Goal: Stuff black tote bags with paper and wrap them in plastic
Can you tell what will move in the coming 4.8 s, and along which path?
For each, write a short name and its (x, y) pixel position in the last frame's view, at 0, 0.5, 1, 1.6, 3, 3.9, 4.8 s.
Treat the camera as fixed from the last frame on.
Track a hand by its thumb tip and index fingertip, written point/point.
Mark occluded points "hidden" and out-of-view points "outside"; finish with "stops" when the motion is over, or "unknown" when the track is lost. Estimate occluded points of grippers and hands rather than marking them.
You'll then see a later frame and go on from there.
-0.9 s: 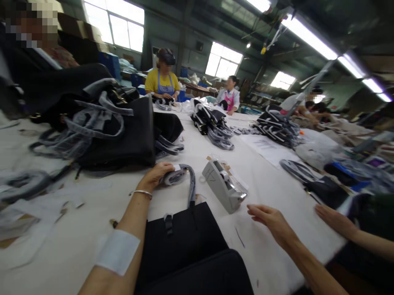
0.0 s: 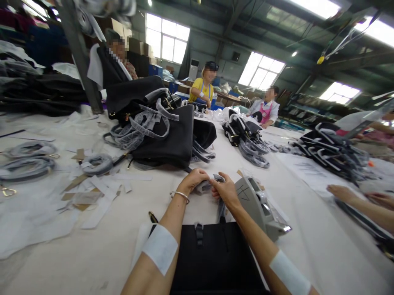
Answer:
black tote bag: (212, 264) (212, 264) (212, 264) (212, 264) outside outside (194, 294)
left hand: (208, 178)/(207, 178) (209, 176)/(206, 177) (203, 173)/(203, 168) (219, 157)/(219, 154) (148, 290)/(145, 278) outside/(195, 262) (129, 255)/(124, 248)
right hand: (209, 178)/(217, 173) (210, 186)/(205, 174) (206, 175)/(209, 165) (232, 186)/(225, 180) (257, 290)/(254, 271) outside/(219, 271) (209, 273)/(212, 261)

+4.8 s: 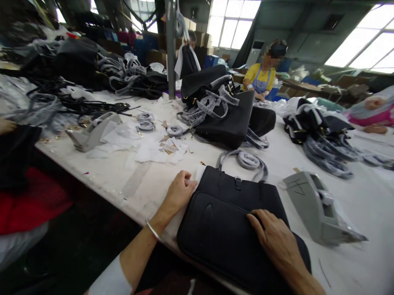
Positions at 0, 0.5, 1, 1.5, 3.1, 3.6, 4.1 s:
black tote bag: (234, 225) (236, 228) (227, 219) (229, 211) outside outside outside
coiled plastic-wrapped strap: (249, 160) (249, 160) (249, 160) (249, 160) hidden outside outside
left hand: (196, 181)/(193, 178) (206, 179)/(202, 185) (206, 178)/(201, 180) (208, 184)/(202, 175) outside outside outside
right hand: (250, 218)/(251, 217) (248, 215)/(255, 223) (244, 209)/(251, 218) (283, 222)/(289, 213) unknown

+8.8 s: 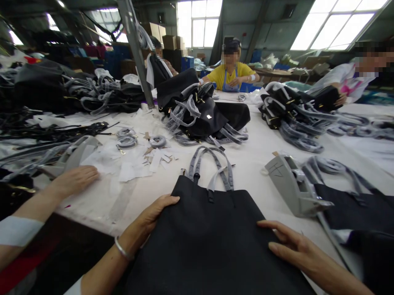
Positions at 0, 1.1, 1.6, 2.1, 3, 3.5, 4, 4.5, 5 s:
black tote bag: (212, 246) (250, 215) (241, 239) (231, 232) (229, 234) (230, 236) (226, 233) stops
left hand: (182, 198)/(185, 200) (215, 223)/(230, 207) (191, 240)/(204, 241) (210, 248)/(211, 235) (226, 183)/(225, 179) (233, 183)/(232, 184) (242, 192)/(232, 194) (168, 129)/(168, 127) (212, 162)/(210, 157)

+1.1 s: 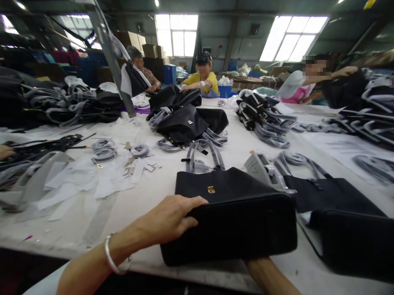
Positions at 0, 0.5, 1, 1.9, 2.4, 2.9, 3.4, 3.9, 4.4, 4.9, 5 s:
black tote bag: (228, 213) (221, 237) (214, 233) (216, 236) (216, 237) (211, 235) (209, 233) (211, 235) (215, 239) stops
left hand: (197, 227)/(211, 209) (173, 248)/(187, 247) (195, 253)/(196, 239) (209, 185)/(208, 182) (216, 185)/(216, 186) (224, 192)/(216, 196) (148, 138)/(148, 136) (196, 167)/(194, 162) (202, 173)/(206, 171) (207, 164)/(209, 163) (206, 172)/(208, 171)

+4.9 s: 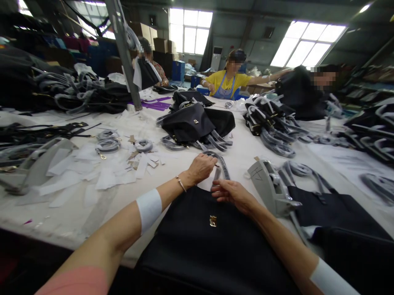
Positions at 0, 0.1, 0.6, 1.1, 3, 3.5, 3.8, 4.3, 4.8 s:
black tote bag: (212, 242) (214, 243) (220, 254) (219, 255) (208, 222) (208, 228) (212, 219) (210, 229) (206, 244)
left hand: (212, 165)/(213, 165) (210, 174)/(212, 173) (212, 230)/(212, 231) (213, 238)/(215, 235) (269, 221)/(282, 199) (175, 212)/(179, 198) (158, 192)/(162, 199) (175, 190)/(171, 192) (172, 206)/(175, 187)
right hand: (217, 179)/(214, 185) (220, 176)/(214, 183) (211, 212)/(219, 211) (214, 197)/(219, 204) (217, 252)/(216, 226) (279, 229)/(276, 223) (241, 197)/(238, 203) (229, 195)/(232, 203) (234, 210)/(238, 202)

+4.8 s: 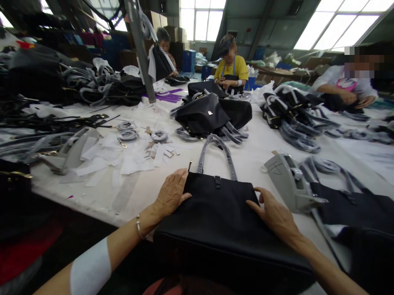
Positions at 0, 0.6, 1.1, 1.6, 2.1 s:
black tote bag: (222, 229) (218, 225) (217, 210) (214, 204) (213, 194)
left hand: (188, 193)/(191, 176) (209, 154)/(206, 147) (207, 152)/(211, 152) (213, 155)/(211, 154) (206, 152)/(209, 147)
right hand: (249, 201)/(253, 194) (230, 168)/(232, 161) (238, 158)/(235, 152) (224, 151)/(223, 151) (220, 150)/(221, 147)

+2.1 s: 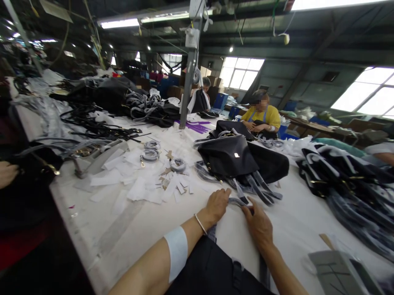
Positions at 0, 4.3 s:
black tote bag: (225, 275) outside
right hand: (245, 206)/(246, 201) (211, 189)/(211, 192)

